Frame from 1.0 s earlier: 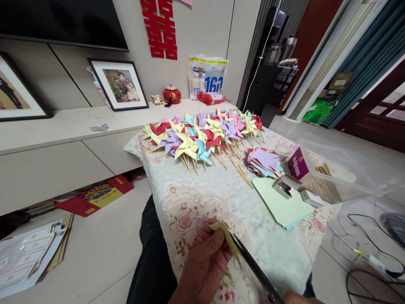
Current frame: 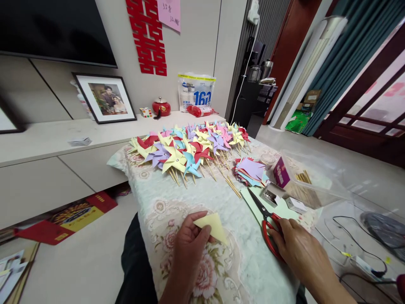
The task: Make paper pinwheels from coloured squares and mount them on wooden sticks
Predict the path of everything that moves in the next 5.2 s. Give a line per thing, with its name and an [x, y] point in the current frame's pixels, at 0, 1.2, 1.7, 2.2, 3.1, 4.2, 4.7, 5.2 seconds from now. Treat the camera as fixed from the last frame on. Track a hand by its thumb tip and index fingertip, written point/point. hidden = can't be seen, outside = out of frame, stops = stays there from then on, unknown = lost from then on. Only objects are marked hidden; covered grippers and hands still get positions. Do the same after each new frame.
yellow paper square: [213, 225] [211, 220] [213, 226] [217, 232] [215, 219] [212, 219] [213, 220] [223, 230]
left hand: [212, 225]/[206, 216] [209, 218]/[206, 209] [210, 225]/[217, 211] [213, 211]/[210, 217] [214, 213]/[213, 215] [210, 210]/[209, 208] [211, 212]/[210, 209] [221, 214]/[216, 210]
right hand: [274, 226]/[278, 232] [214, 211]/[213, 207] [215, 210]/[207, 213] [224, 201]/[214, 208] [226, 199]/[217, 205] [222, 215]/[214, 206] [221, 218]/[214, 206] [218, 222]/[215, 202]

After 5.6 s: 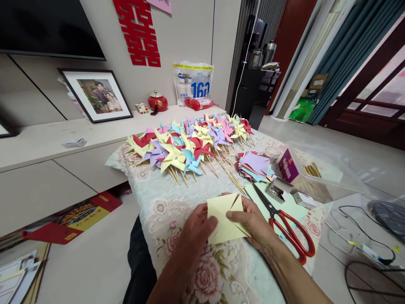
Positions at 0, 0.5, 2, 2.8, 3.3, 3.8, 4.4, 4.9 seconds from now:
yellow paper square: [226, 218] [224, 218] [222, 209] [219, 209] [221, 208] [221, 208] [216, 199] [216, 199]
left hand: [218, 213]/[221, 202] [225, 215]/[220, 203] [218, 208]/[222, 202] [223, 204]/[220, 195] [228, 205]/[226, 197] [226, 206]/[222, 199] [223, 200]/[221, 195] [223, 202]/[224, 197]
right hand: [227, 215]/[223, 198] [227, 213]/[224, 197] [232, 202]/[235, 185] [231, 204]/[232, 188] [233, 200]/[237, 185] [238, 198]/[241, 184] [225, 216]/[217, 218] [223, 219]/[216, 223]

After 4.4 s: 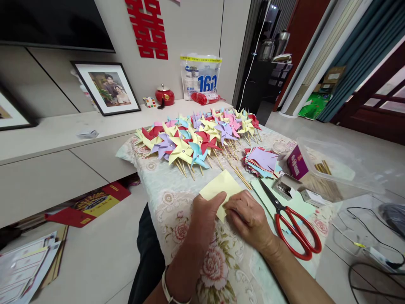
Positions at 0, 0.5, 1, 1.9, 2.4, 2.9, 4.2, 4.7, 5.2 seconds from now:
left hand: [229, 193]/[228, 188] [230, 194]/[230, 190] [228, 195]/[227, 191] [223, 192]/[225, 188] [223, 193]/[225, 189] [220, 194]/[225, 197] [224, 193]/[227, 190] unknown
right hand: [231, 208]/[224, 209] [230, 211]/[222, 214] [234, 209]/[227, 208] [234, 209]/[226, 211] [236, 209]/[225, 212] [233, 210]/[223, 211] [230, 209]/[224, 211] [233, 207]/[232, 215] [233, 205]/[235, 214]

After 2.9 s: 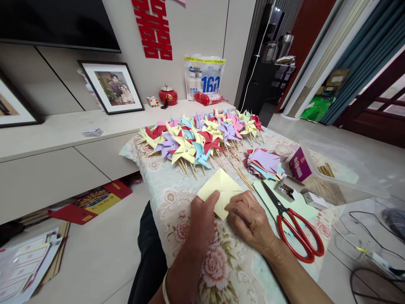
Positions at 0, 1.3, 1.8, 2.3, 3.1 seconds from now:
yellow paper square: [220, 192] [225, 190] [227, 193] [228, 197] [229, 198]
right hand: [235, 211]/[226, 211] [233, 209]/[227, 211] [236, 207]/[235, 215] [236, 205]/[238, 214] [236, 204]/[238, 212]

